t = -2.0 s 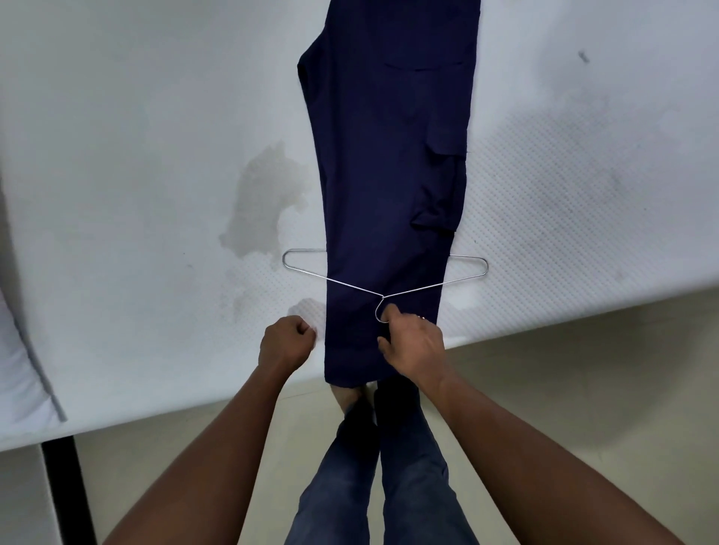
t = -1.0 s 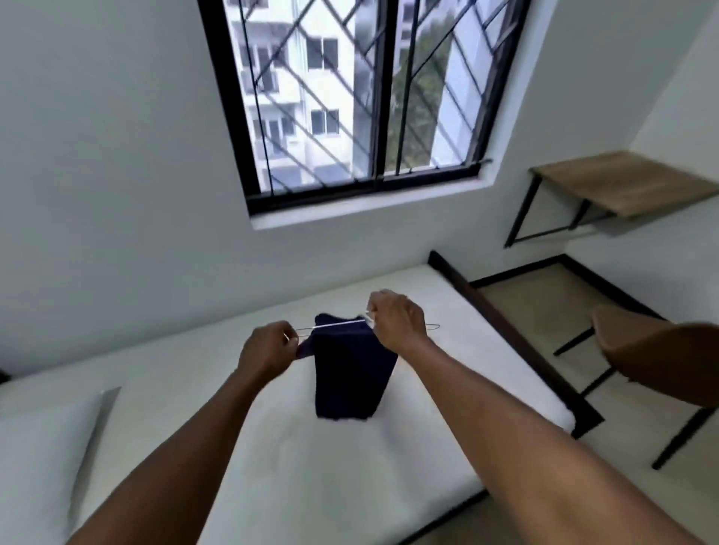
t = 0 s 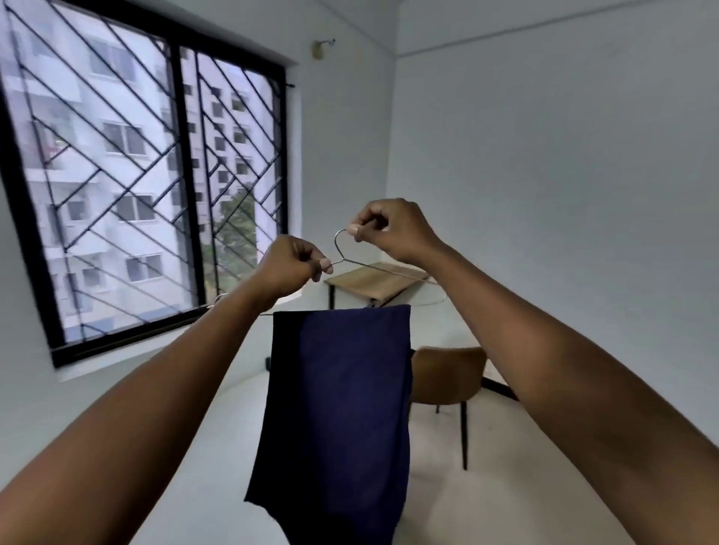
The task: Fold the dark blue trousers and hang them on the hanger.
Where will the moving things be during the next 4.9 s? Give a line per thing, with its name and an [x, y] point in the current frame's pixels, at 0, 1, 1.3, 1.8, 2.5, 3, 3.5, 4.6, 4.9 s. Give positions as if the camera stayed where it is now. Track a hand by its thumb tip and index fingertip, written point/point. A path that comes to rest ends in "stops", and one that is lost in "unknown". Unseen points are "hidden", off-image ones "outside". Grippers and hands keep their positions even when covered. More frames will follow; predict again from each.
dark blue trousers: [337, 421] outside hidden hidden hidden hidden hidden hidden hidden
metal wire hanger: [340, 281] outside hidden hidden hidden hidden hidden hidden hidden
left hand: [324, 266]/[328, 275] outside unknown

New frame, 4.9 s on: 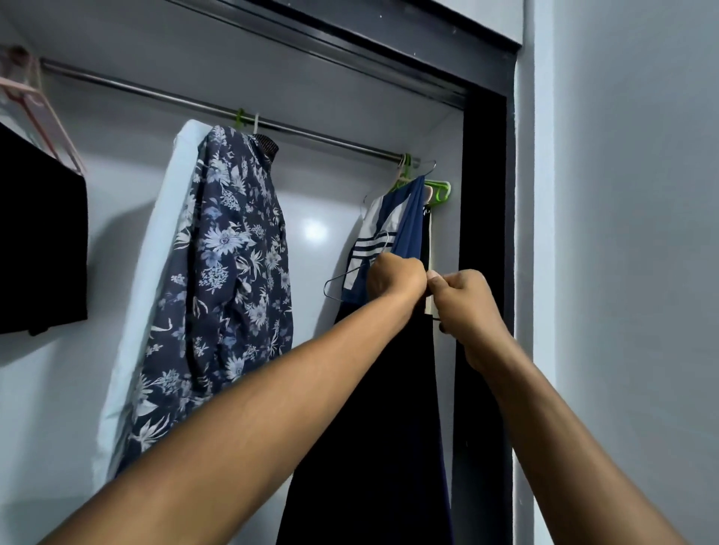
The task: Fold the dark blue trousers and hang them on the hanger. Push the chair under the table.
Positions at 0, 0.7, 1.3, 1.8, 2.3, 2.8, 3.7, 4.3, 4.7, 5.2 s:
dark blue trousers: [376, 438] [381, 331] [353, 297] [366, 270] [372, 272] [379, 283] [370, 285] [370, 285] [370, 285] hidden
metal wire hanger: [373, 278] [384, 197] [372, 187] [390, 158] [390, 178] [395, 184] [386, 192] hidden hidden hidden
left hand: [403, 268]/[401, 265] [314, 204]/[313, 216] [333, 220]/[331, 222] [364, 179]/[347, 178] [385, 190]/[380, 203] [397, 207]/[393, 207] [372, 337]/[363, 316] outside/[263, 540] unknown
right hand: [431, 269]/[430, 305] [441, 179]/[436, 194] [424, 171]/[419, 180] unknown

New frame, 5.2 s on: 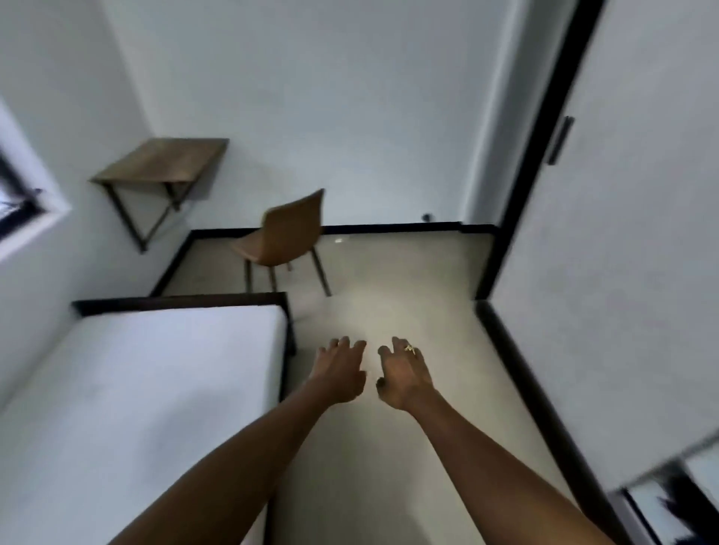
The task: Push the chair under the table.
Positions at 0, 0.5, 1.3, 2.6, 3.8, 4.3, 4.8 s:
brown chair: [283, 236] [283, 236] [283, 236] [287, 235] [258, 213] [237, 201] [236, 197]
left hand: [364, 371]/[360, 343] [274, 310]/[263, 297] [290, 212]/[285, 205] [272, 222]/[268, 227] [248, 196]/[244, 200] [233, 184]/[226, 190] [232, 180]/[233, 185]
right hand: [380, 379]/[384, 351] [295, 311]/[292, 301] [305, 210]/[303, 204] [312, 206]/[319, 210] [281, 185]/[285, 188] [251, 166]/[255, 168] [245, 160]/[247, 166]

